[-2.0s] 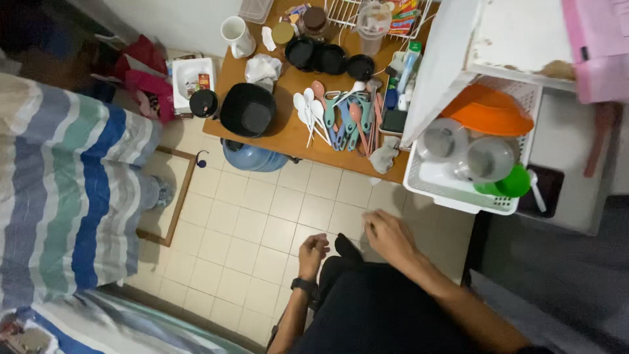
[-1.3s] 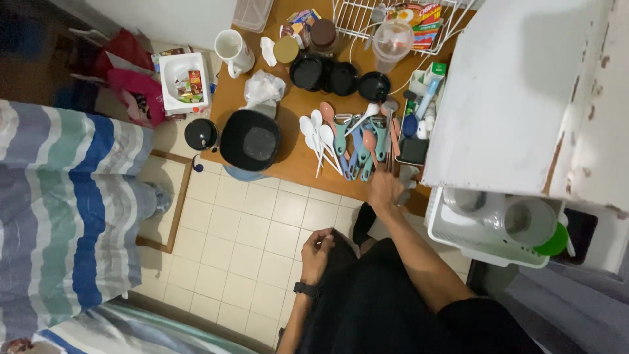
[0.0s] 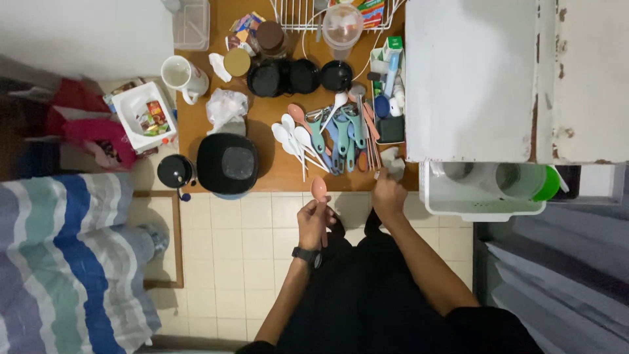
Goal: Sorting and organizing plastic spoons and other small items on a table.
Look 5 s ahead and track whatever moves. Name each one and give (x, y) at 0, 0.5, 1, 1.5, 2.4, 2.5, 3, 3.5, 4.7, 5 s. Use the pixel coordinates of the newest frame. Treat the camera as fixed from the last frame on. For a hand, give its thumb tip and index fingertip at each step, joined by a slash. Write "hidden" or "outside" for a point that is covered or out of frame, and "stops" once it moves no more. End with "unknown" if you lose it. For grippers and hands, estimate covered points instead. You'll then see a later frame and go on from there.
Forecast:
pink plastic spoon: (320, 205) (331, 189) (314, 194) (328, 199) (349, 233) (349, 232) (351, 215) (347, 213) (351, 221) (354, 214)
grey-white wiping cloth: (391, 163) (351, 189) (350, 192) (374, 175) (366, 207) (368, 209) (369, 189) (364, 197) (367, 184) (360, 169)
left hand: (325, 199)/(330, 200) (347, 192)/(344, 198) (331, 187)/(330, 194) (343, 190)/(341, 198) (357, 221)/(359, 231) (356, 218)/(354, 218) (352, 205)/(350, 211) (346, 200)/(349, 202) stops
right hand: (382, 185)/(383, 173) (357, 215)/(354, 210) (370, 188)/(364, 195) (390, 172)/(385, 177) (371, 213)/(365, 199) (370, 209)/(367, 196) (366, 191)/(359, 183) (364, 180)/(364, 192) (359, 184)/(356, 178) (384, 170)/(368, 173)

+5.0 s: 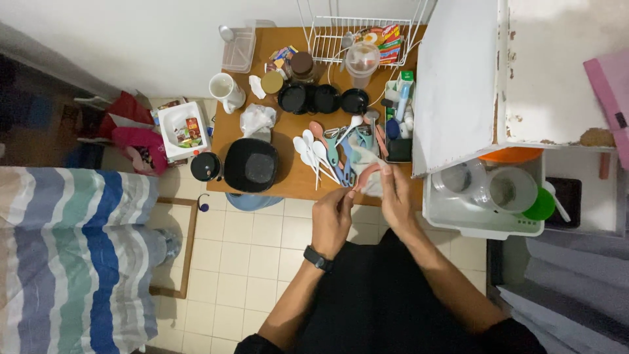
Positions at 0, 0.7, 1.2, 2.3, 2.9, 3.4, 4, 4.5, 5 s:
pink plastic spoon: (357, 188) (352, 193) (356, 187) (342, 188) (349, 201) (341, 186) (354, 224) (350, 206) (344, 211)
grey-white wiping cloth: (368, 169) (364, 169) (370, 173) (354, 191) (370, 194) (360, 197) (360, 165) (358, 177) (366, 205)
left hand: (352, 191)/(356, 192) (352, 190)/(360, 193) (352, 193)/(357, 195) (331, 175)/(338, 188) (325, 174)/(335, 181) (331, 158)/(346, 157) (334, 163)/(364, 172) (327, 176)/(356, 207) (350, 213)/(352, 208)
right hand: (389, 168)/(374, 172) (358, 190)/(356, 188) (376, 172)/(366, 170) (346, 200)/(355, 209) (374, 195)/(369, 199) (354, 208)/(357, 210) (356, 195)/(354, 194) (357, 184)/(356, 170) (364, 206)/(358, 198)

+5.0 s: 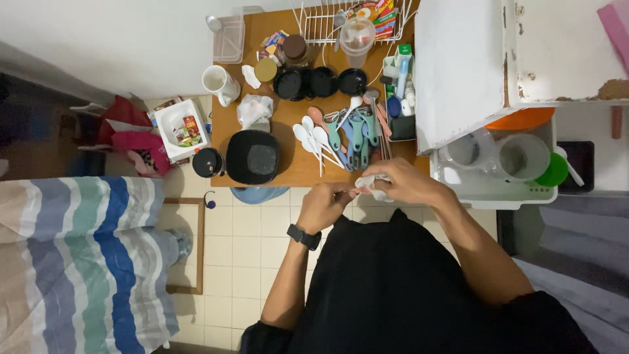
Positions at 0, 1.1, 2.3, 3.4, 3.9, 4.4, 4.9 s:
pink plastic spoon: (351, 193) (349, 152) (329, 157) (377, 210) (562, 287) outside outside
grey-white wiping cloth: (372, 186) (357, 145) (338, 182) (372, 141) stops
grey rectangular tray: (592, 155) (592, 155) (592, 155) (592, 155) (592, 155) (592, 155) (609, 159)
left hand: (357, 194)/(358, 190) (344, 176)/(351, 173) (325, 153)/(333, 153) (372, 207)/(371, 208) (548, 273)/(541, 273) (580, 225)/(569, 225) (553, 197)/(535, 196)
right hand: (371, 186)/(364, 179) (346, 137)/(340, 163) (336, 181)/(329, 172) (384, 234)/(382, 219) (574, 315)/(581, 303) outside outside

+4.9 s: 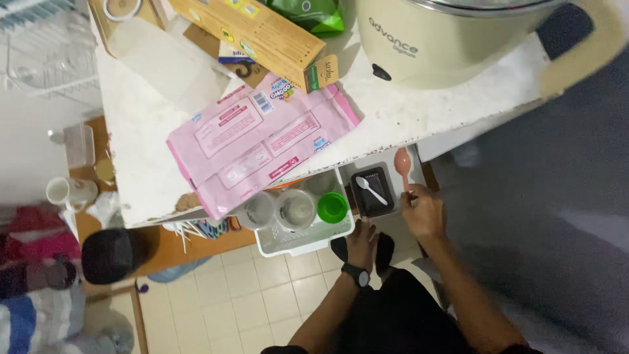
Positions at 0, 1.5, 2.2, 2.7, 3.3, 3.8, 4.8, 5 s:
pink plastic spoon: (405, 177) (406, 161) (407, 162) (397, 142) (397, 142) (397, 142) (397, 142) hidden
grey rectangular tray: (385, 179) (394, 200) (395, 201) (392, 189) (385, 170) (360, 182) stops
left hand: (360, 220)/(362, 218) (371, 259)/(371, 253) (371, 260)/(372, 255) (367, 246)/(369, 241) (358, 210)/(359, 208) (330, 283)/(333, 278) (201, 290)/(206, 282) (199, 281)/(204, 276)
right hand: (404, 192)/(408, 190) (409, 176)/(414, 177) (411, 179)/(415, 177) (405, 186)/(410, 181) (398, 215)/(396, 208) (298, 286)/(295, 281) (204, 235)/(209, 231) (193, 211)/(197, 208)

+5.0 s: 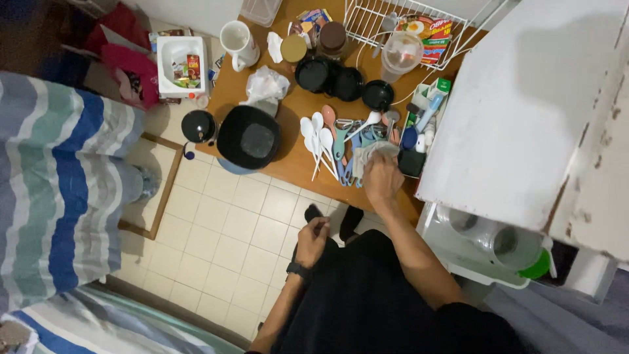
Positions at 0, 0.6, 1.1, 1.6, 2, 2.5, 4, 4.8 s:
grey-white wiping cloth: (370, 157) (370, 157) (370, 157) (370, 157) (370, 157) (354, 167) (337, 163) (361, 158)
metal spoon: (391, 128) (391, 127) (389, 125) (392, 122) (352, 143) (322, 151) (323, 181) (341, 175)
left hand: (327, 223)/(330, 219) (315, 184)/(318, 182) (314, 181)/(319, 177) (329, 166)/(333, 165) (352, 140)/(355, 140) (317, 144)/(322, 146) (329, 154)/(332, 175) (343, 173)/(350, 185)
right hand: (372, 160)/(373, 157) (388, 132)/(391, 134) (386, 131)/(389, 133) (386, 132)/(387, 132) (358, 149)/(357, 143) (370, 164)/(368, 153) (328, 173)/(350, 158) (355, 167)/(371, 152)

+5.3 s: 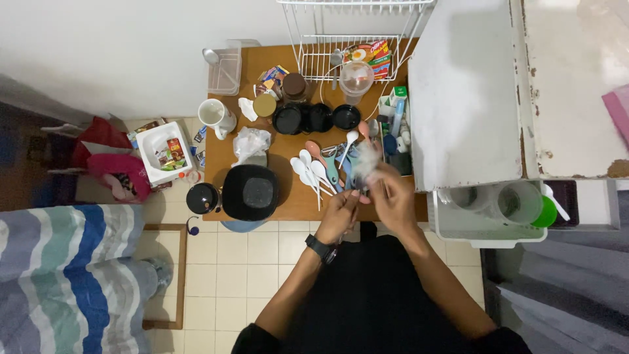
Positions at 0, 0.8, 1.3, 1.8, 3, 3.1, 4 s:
grey-white wiping cloth: (366, 161) (369, 186) (364, 168) (371, 167) (399, 206) (416, 218) (567, 259)
metal spoon: (356, 193) (359, 199) (353, 192) (355, 190) (385, 223) (405, 235) (540, 280)
left hand: (356, 191)/(366, 202) (358, 202)/(363, 210) (352, 195)/(361, 201) (357, 191)/(363, 198) (382, 229)/(389, 239) (403, 245)/(405, 253) (539, 292)/(535, 303)
right hand: (368, 176)/(366, 179) (366, 175)/(372, 173) (360, 172)/(364, 170) (370, 161)/(368, 165) (398, 213)/(400, 204) (421, 224)/(435, 202) (546, 266)/(544, 262)

